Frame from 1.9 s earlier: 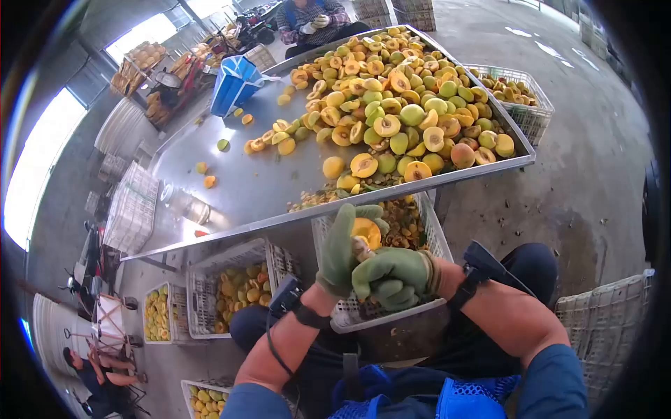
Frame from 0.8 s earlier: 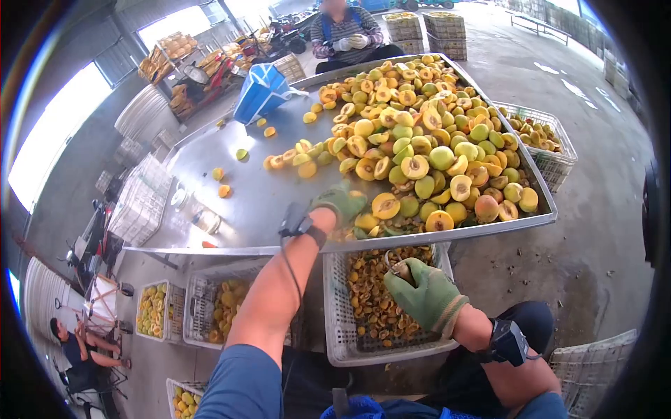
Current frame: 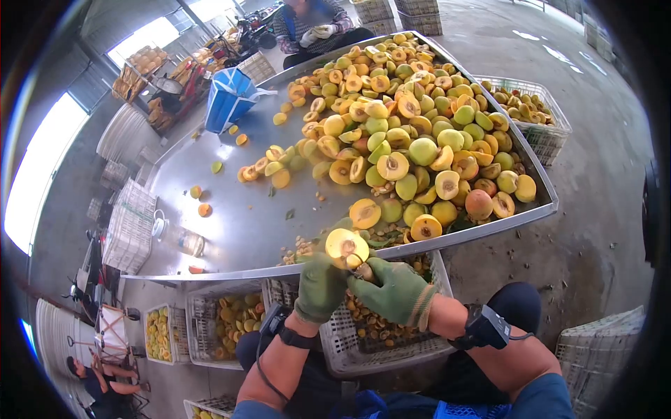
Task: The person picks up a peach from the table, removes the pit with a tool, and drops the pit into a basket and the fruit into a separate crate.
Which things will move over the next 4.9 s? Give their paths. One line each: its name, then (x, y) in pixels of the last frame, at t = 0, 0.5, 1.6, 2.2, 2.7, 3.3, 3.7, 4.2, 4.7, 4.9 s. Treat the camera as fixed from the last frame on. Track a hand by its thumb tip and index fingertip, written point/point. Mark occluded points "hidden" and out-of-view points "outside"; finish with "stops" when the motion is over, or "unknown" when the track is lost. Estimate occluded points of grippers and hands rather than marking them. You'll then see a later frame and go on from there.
metal pitting tool: (361, 269) (363, 270) (360, 282) hidden hidden (365, 283) (368, 281) (366, 285) (364, 302) (363, 283)
yellow peach half: (346, 247) (342, 261) (356, 271) hidden hidden (349, 274) (361, 270) (360, 273) (360, 287) (361, 270)
left hand: (348, 251)/(352, 230) (322, 239)/(345, 233) (348, 261)/(360, 249) (346, 263)/(355, 252) (347, 265)/(352, 252) (323, 253)/(349, 237) (342, 259)/(360, 245) (352, 266)/(362, 251) (362, 280)/(374, 266) (352, 272)/(359, 244)
right hand: (353, 282)/(360, 273) (357, 283)/(369, 279) (355, 297)/(362, 296) (355, 296)/(356, 289) (358, 297)/(354, 288) (360, 297)/(367, 287) (362, 296)/(370, 292) (355, 299)/(364, 297) (355, 316)/(373, 336) (359, 302)/(370, 327)

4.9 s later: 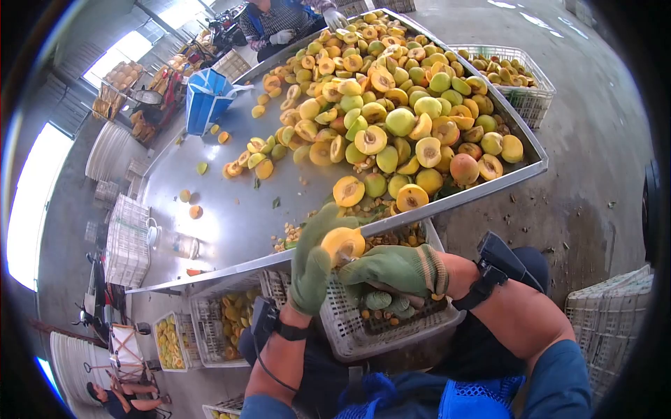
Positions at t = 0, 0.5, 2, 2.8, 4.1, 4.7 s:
metal pitting tool: (347, 259) (349, 263) (365, 313) (350, 221) (346, 250) (349, 256)
yellow peach half: (348, 191) (348, 191) (348, 191) (339, 217) (339, 230) (345, 237)
left hand: (334, 249)/(341, 220) (332, 250)/(339, 224) (308, 218)/(295, 200) (327, 210)/(336, 198) (322, 218)/(332, 211) (326, 225)/(338, 217)
right hand: (344, 278)/(361, 303) (341, 270)/(358, 296) (360, 334)/(369, 337) (342, 235)/(347, 245) (344, 259)/(353, 253) (347, 272)/(347, 263)

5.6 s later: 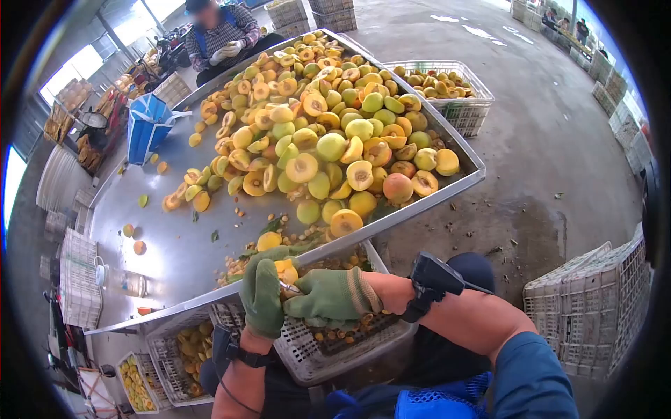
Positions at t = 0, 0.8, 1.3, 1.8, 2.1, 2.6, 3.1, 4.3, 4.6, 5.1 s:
metal pitting tool: (290, 289) (296, 307) (303, 351) (312, 342) (317, 373) (313, 314) (295, 270) (299, 286) (301, 289) (305, 289)
yellow peach half: (285, 272) (296, 289) (302, 320) (252, 335) hidden hidden hidden hidden hidden hidden
yellow peach half: (269, 242) (269, 242) (269, 242) (269, 242) (269, 242) (272, 249) (274, 264) (295, 270) stops
left hand: (264, 264)/(279, 253) (275, 280)/(295, 266) (277, 332)/(306, 299) (215, 331)/(253, 309) (194, 353)/(187, 344) (271, 228)/(264, 234) (251, 268)/(268, 246) (275, 264)/(288, 254) (278, 269)/(286, 255) (297, 283)/(293, 258)
right hand: (287, 309)/(302, 319) (294, 331)/(303, 337) (303, 373)/(312, 382) (312, 353)/(322, 373) (317, 393)/(339, 386) (314, 335)/(321, 328) (288, 287)/(295, 291) (295, 298)/(312, 288) (298, 300)/(315, 292) (303, 301)/(317, 297)

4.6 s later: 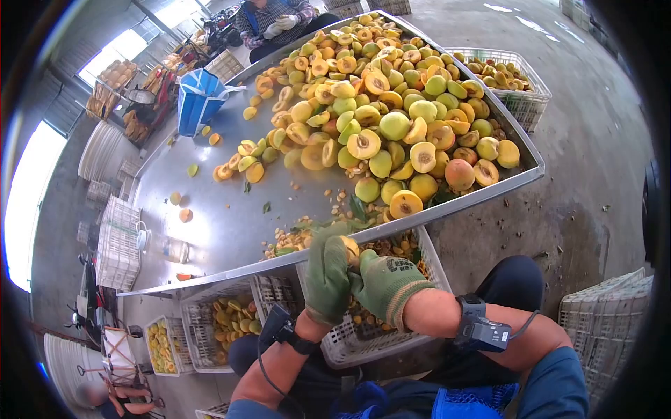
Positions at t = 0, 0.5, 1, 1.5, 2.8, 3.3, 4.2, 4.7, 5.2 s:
metal pitting tool: (353, 268) (358, 268) (360, 277) (354, 292) (347, 318) (357, 314) (463, 189) (438, 144) (376, 200)
yellow peach half: (349, 249) (353, 250) (354, 262) (355, 275) (309, 311) (301, 300) hidden hidden hidden
yellow peach half: (406, 204) (406, 204) (406, 204) (406, 204) (406, 204) (406, 204) (390, 200) (397, 196) (347, 223)
left hand: (334, 244)/(343, 231) (352, 261)/(350, 235) (345, 261)/(347, 241) (335, 265)/(356, 246) (279, 294)/(313, 273) (280, 292)/(304, 280) (381, 180)/(383, 186) (412, 208)/(389, 196) (328, 226)/(330, 201)
right hand: (349, 279)/(367, 273) (355, 281)/(368, 278) (352, 292)/(367, 307) (342, 306)/(360, 325) (335, 336)/(335, 310) (354, 334)/(358, 313) (449, 203)/(447, 224) (423, 151)/(422, 168) (360, 215)/(371, 230)

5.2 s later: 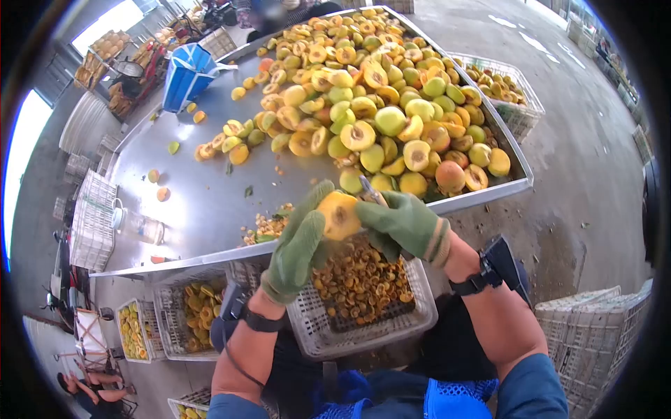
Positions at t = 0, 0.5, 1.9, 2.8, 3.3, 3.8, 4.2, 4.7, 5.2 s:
metal pitting tool: (372, 194) (333, 223) (337, 249) (339, 250) (337, 256) (338, 253) (334, 255) (339, 252) (352, 233)
yellow peach half: (339, 215) (304, 237) (330, 237) (328, 237) (329, 240) (331, 235) (332, 243) (309, 246) (325, 249)
left hand: (321, 217)/(322, 190) (281, 220)/(309, 207) (313, 223)/(326, 216) (307, 221)/(323, 213) (311, 222)/(324, 218) (317, 229)/(323, 217) (316, 228)/(329, 220) (280, 230)/(301, 209) (305, 237)/(325, 220)
right hand: (356, 208)/(363, 224) (319, 234)/(330, 243) (341, 262)/(348, 249) (342, 256)/(349, 244) (341, 260)/(346, 251) (338, 270)/(340, 258) (330, 276)/(332, 262) (335, 263)/(337, 254) (343, 245)/(348, 242)

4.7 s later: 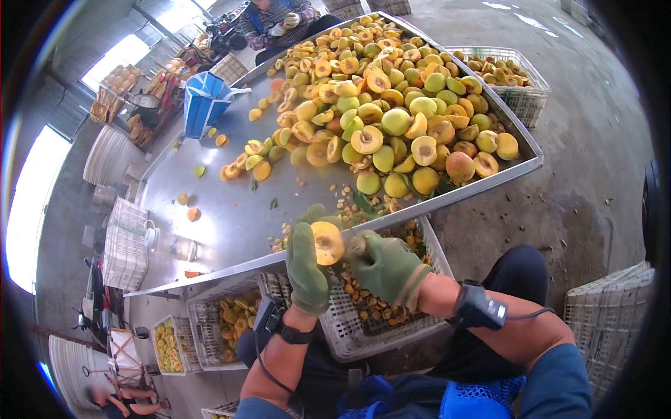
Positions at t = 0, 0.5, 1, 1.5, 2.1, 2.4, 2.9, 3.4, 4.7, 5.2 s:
metal pitting tool: (355, 247) (365, 228) (356, 243) (358, 250) (355, 253) (357, 254) (342, 253) (364, 266) (362, 257) (362, 257)
yellow peach half: (326, 242) (341, 244) (341, 238) (348, 239) (345, 235) (345, 235) (338, 244) (335, 244) (353, 249) (358, 247)
left hand: (298, 229)/(318, 211) (320, 234)/(340, 219) (315, 226)/(339, 218) (335, 229)/(344, 223) (333, 227)/(339, 216) (335, 233)/(337, 216) (308, 232)/(337, 217) (311, 228)/(332, 217) (339, 239)/(349, 237) (354, 242)/(353, 232)
right hand: (352, 257)/(354, 250) (357, 239)/(362, 236) (353, 259)/(363, 242) (357, 261)/(364, 245) (349, 271)/(349, 271) (352, 275)/(358, 286) (347, 275)/(350, 294) (370, 281)/(382, 277) (371, 258)/(374, 252) (366, 271)/(372, 262)

